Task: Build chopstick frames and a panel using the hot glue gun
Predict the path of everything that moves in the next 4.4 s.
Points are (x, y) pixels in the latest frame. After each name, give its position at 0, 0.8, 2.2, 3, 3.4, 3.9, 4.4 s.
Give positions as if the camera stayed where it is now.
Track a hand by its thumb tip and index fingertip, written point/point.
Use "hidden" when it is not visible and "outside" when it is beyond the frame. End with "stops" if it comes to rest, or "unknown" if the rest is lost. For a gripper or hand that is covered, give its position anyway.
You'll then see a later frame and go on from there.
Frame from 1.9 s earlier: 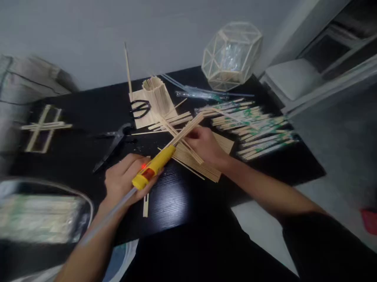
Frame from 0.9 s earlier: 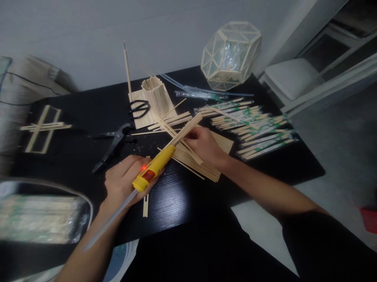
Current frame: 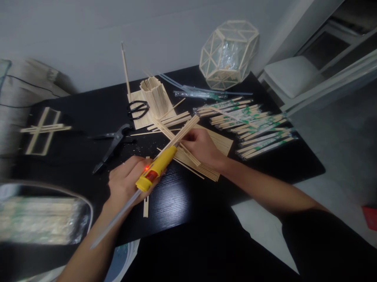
yellow hot glue gun: (156, 169) (153, 168) (152, 166) (149, 166) (148, 164) (152, 168) (152, 168)

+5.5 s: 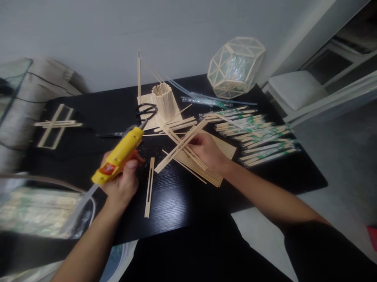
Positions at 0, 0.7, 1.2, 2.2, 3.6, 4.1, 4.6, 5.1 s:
yellow hot glue gun: hidden (123, 140) (124, 140) (129, 141) (132, 144) (133, 143) (135, 143) (137, 144)
X-shaped chopstick frame: (181, 145) (178, 150) stops
right hand: (176, 146)/(180, 147) (175, 150)/(176, 149) (174, 151)/(177, 150) stops

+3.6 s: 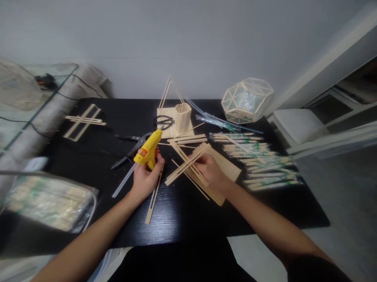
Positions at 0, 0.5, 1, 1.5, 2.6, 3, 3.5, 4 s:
yellow hot glue gun: (148, 149) (150, 149) (154, 149) (156, 150) (159, 154) stops
left hand: (165, 160)/(158, 155) (165, 157)/(161, 153) (163, 153)/(166, 155) (165, 155)/(167, 156) (168, 158)/(171, 162) (169, 159)/(171, 164) stops

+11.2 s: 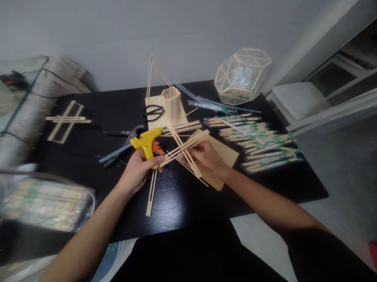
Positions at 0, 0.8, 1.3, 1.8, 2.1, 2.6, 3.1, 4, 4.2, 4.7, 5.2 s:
yellow hot glue gun: (146, 142) (146, 141) (145, 140) (128, 136) (131, 137) (135, 138) (128, 132) (134, 133) (137, 134) stops
X-shaped chopstick frame: (183, 147) (184, 148) (186, 149) (178, 166) (177, 168) (182, 156) (184, 151) (183, 152) (183, 153) (180, 158) (177, 166)
left hand: (167, 158)/(160, 147) (168, 159)/(159, 146) (165, 159)/(158, 145) (148, 147)/(142, 139) (150, 148)/(145, 140) (154, 150)/(148, 142) (141, 143)/(136, 137) (134, 149)/(128, 134) (135, 147)/(132, 135) (171, 166)/(173, 160) (178, 178)/(179, 171)
right hand: (179, 147)/(182, 156) (180, 147)/(183, 156) (181, 147)/(185, 155) (177, 165)/(176, 166) (176, 167)/(177, 168) (177, 156)/(182, 161) (180, 150)/(183, 156) (179, 153)/(182, 158) (178, 154)/(182, 159) (175, 158)/(179, 161) (176, 166)/(175, 166)

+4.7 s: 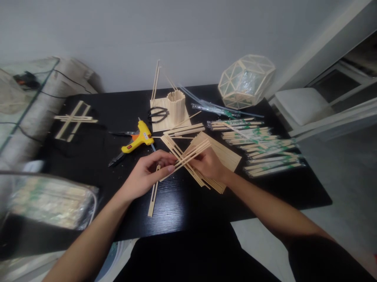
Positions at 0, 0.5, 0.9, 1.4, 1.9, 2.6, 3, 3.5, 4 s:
X-shaped chopstick frame: (184, 160) (181, 167) (181, 170) (181, 176) (181, 175) (182, 171) (180, 171) stops
left hand: (175, 167)/(177, 162) (182, 180)/(183, 172) (182, 184)/(183, 179) (181, 188)/(182, 183) (180, 189)/(181, 183) (183, 192)/(183, 177) (183, 186)/(183, 181) stops
right hand: (179, 160)/(182, 163) (179, 168)/(178, 167) (181, 170)/(180, 171) (182, 176)/(181, 174) (180, 176)/(179, 174) (182, 172)/(181, 171) stops

